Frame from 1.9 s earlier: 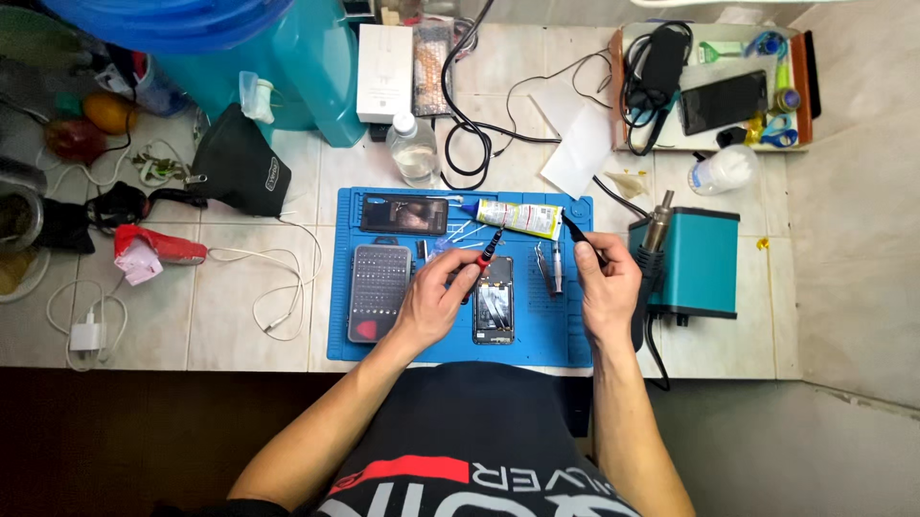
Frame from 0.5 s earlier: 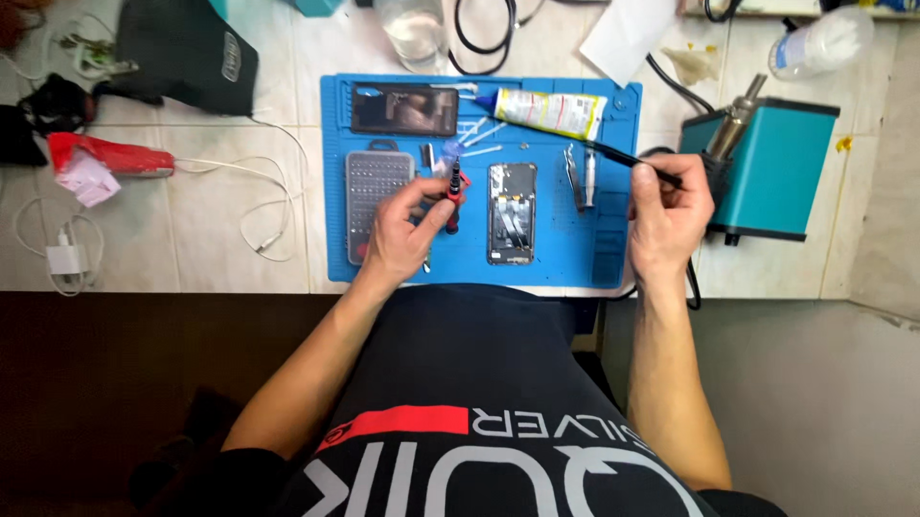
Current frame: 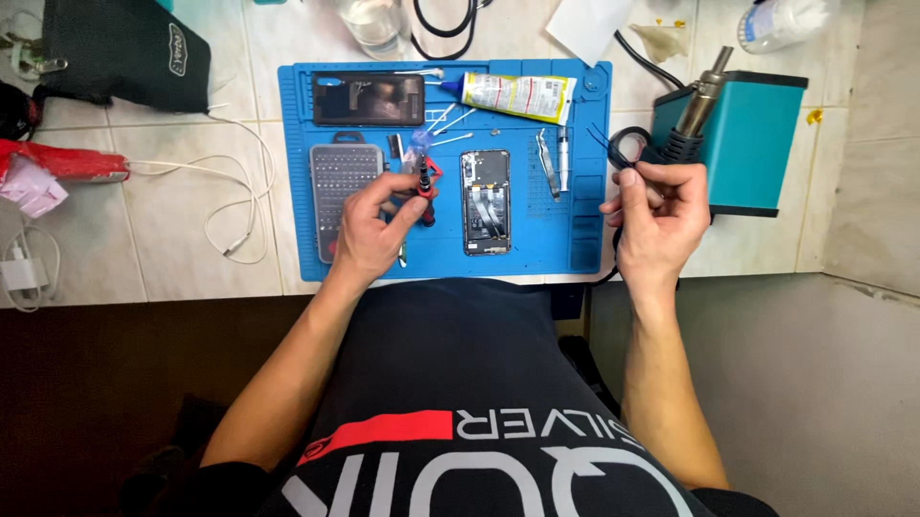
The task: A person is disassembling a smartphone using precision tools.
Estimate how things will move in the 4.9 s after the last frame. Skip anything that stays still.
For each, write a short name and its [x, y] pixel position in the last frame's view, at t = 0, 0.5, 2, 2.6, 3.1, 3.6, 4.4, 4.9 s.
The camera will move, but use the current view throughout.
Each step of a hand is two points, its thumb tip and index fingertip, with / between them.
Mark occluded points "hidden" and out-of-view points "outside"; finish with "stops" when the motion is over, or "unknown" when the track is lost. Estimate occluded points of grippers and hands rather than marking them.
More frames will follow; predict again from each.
red and black precision screwdriver: [425, 188] [423, 189] [429, 188] [430, 193] [428, 201] [428, 204] [437, 214] [437, 214]
black curved tweezers: [621, 159] [632, 164] [573, 183] [578, 178] [588, 143] [581, 144] [605, 142] [608, 134]
left hand: [421, 196]/[421, 183] [420, 199]/[417, 185] [427, 200]/[423, 187] [428, 207]/[425, 192] [430, 215]/[425, 198] [425, 218]/[423, 199] [436, 221]/[436, 208] [440, 223]/[438, 210]
right hand: [631, 172]/[641, 170] [641, 175]/[649, 174] [594, 194]/[605, 188] [568, 202]/[578, 187] [585, 161]/[596, 152] [583, 163]/[587, 165] [602, 151]/[607, 152] [604, 144]/[609, 146]

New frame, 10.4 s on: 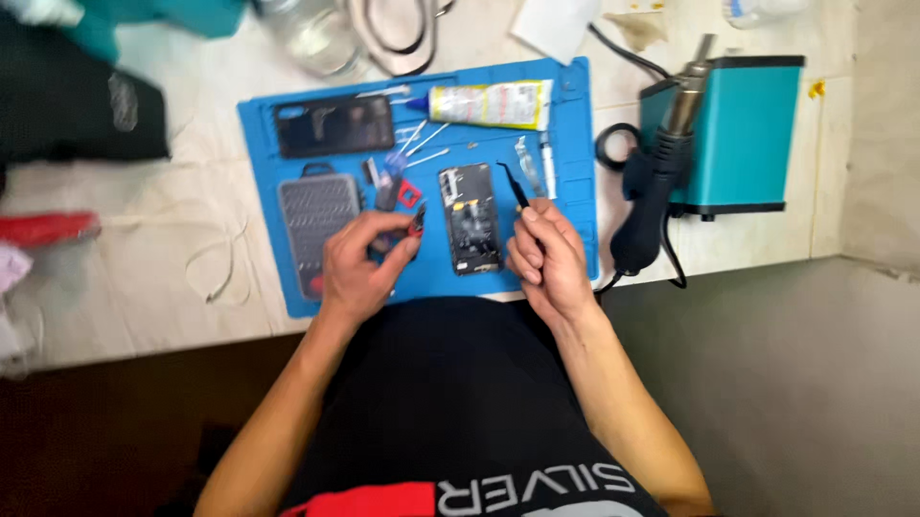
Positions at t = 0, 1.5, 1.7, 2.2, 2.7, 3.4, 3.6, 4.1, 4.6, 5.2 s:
red and black precision screwdriver: [415, 227] [366, 234] [366, 235] [368, 235] stops
black curved tweezers: [519, 194] [447, 201] [465, 204] [454, 199] stops
left hand: [415, 234]/[412, 222] [372, 243]/[363, 229] stops
right hand: [524, 211]/[520, 214] [462, 210]/[467, 207] [464, 208]/[470, 201] [462, 209]/[469, 206] [461, 210]/[466, 208] stops

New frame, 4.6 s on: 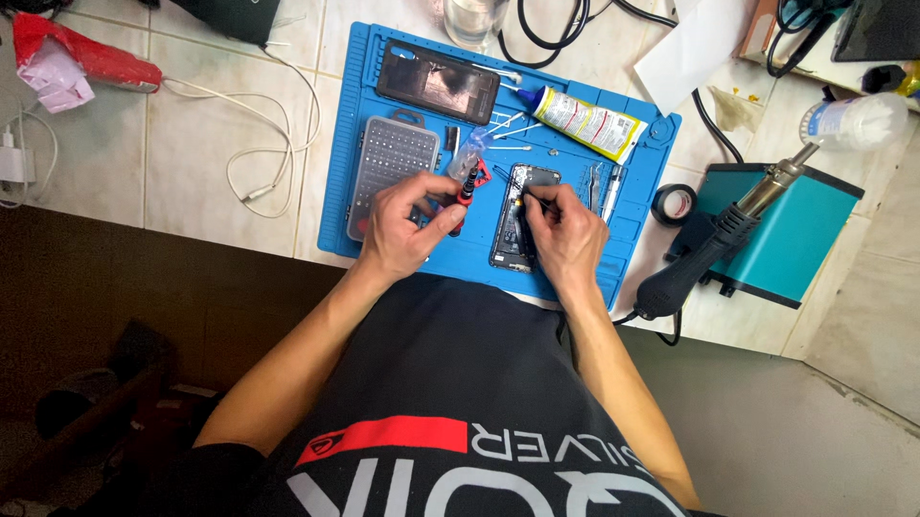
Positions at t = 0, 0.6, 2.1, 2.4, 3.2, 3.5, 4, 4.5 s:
red and black precision screwdriver: [464, 198] [464, 198] [465, 199] [465, 201] [471, 198] [504, 195] [522, 204] [521, 206]
black curved tweezers: [525, 191] [526, 192] [524, 196] [522, 199] [553, 203] [595, 203] [587, 215] [583, 210]
left hand: [464, 209]/[460, 190] [463, 208]/[459, 189] [465, 212]/[460, 193] [464, 213]/[460, 194] [472, 211]/[465, 193] [500, 208]/[497, 191] [520, 215]/[517, 199] [518, 216]/[517, 200]
right hand: [532, 200]/[535, 198] [532, 201]/[537, 199] [533, 205]/[536, 201] [532, 207]/[534, 205] [550, 212]/[559, 210] [593, 223]/[589, 217] [593, 229]/[587, 223] [589, 222]/[585, 217]

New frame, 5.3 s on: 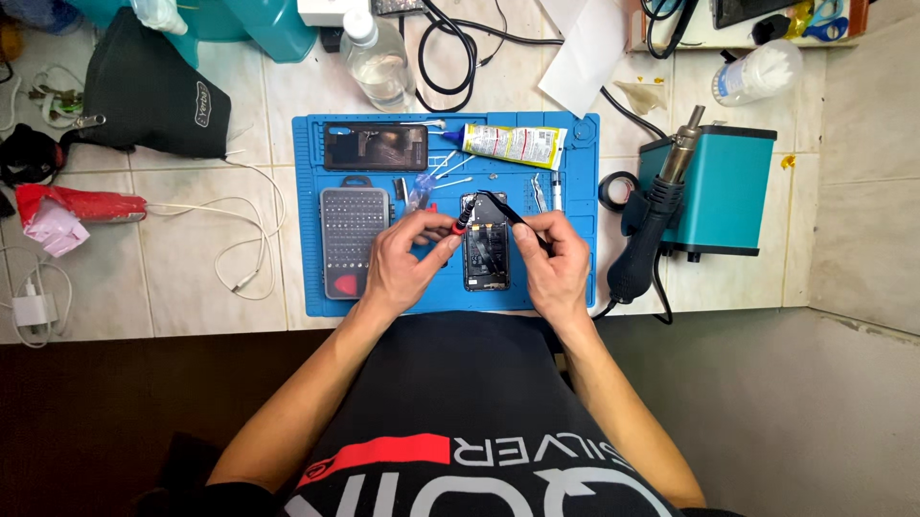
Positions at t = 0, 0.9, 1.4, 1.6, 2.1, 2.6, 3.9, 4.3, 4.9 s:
red and black precision screwdriver: [457, 228] [460, 230] [459, 238] [455, 234] [456, 240] [456, 239] [445, 233] [459, 243] [516, 216]
black curved tweezers: [513, 217] [521, 216] [558, 208] [559, 205] [581, 187] [586, 171] [542, 227] [533, 225] [533, 225]
left hand: [456, 237]/[453, 224] [460, 239]/[456, 227] [459, 250]/[456, 237] [452, 249]/[449, 233] [452, 252]/[451, 236] [453, 254]/[451, 237] [450, 243]/[442, 229] [457, 250]/[455, 239] [462, 256]/[455, 230]
right hand: [522, 226]/[518, 225] [528, 225]/[522, 227] [563, 228]/[553, 234] [560, 225]/[551, 236] [577, 191]/[569, 203] [585, 174]/[574, 182] [533, 256]/[549, 250] [492, 276]/[504, 252] [508, 249]/[511, 253]

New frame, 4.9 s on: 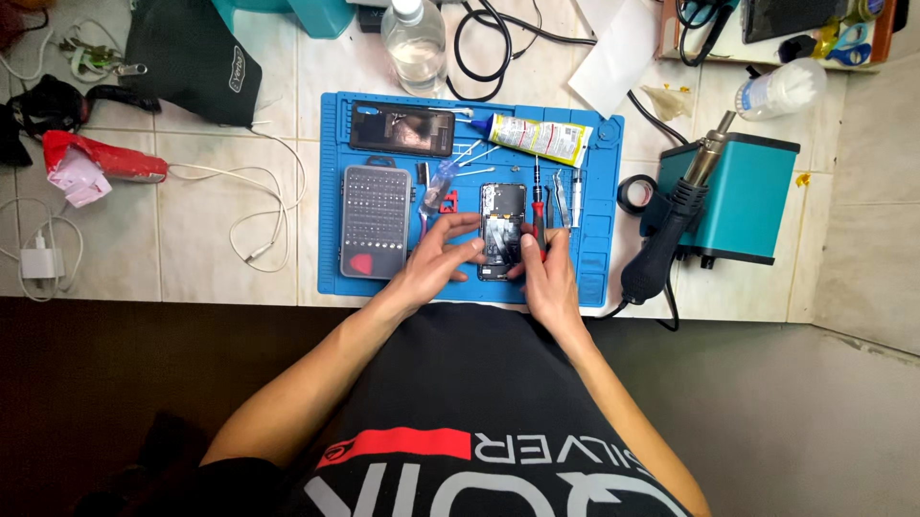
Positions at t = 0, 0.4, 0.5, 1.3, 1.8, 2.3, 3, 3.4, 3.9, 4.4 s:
red and black precision screwdriver: [538, 208] [546, 203] [546, 201] [566, 190] [593, 175] hidden hidden hidden hidden hidden
left hand: [483, 242]/[476, 218] [476, 234]/[475, 215] [482, 238]/[476, 214] [479, 230]/[480, 210] [479, 218]/[481, 198] [488, 213]/[505, 185] [485, 217]/[510, 189] [483, 213]/[508, 186] [478, 214]/[500, 183] [483, 222]/[503, 188]
right hand: [527, 239]/[529, 245] [537, 228]/[534, 239] [541, 226]/[538, 235] [537, 218]/[547, 228] [571, 202]/[559, 207] [506, 244]/[511, 242] [512, 252]/[527, 239] [508, 252]/[525, 241] [523, 230]/[519, 234] [524, 232]/[518, 239]

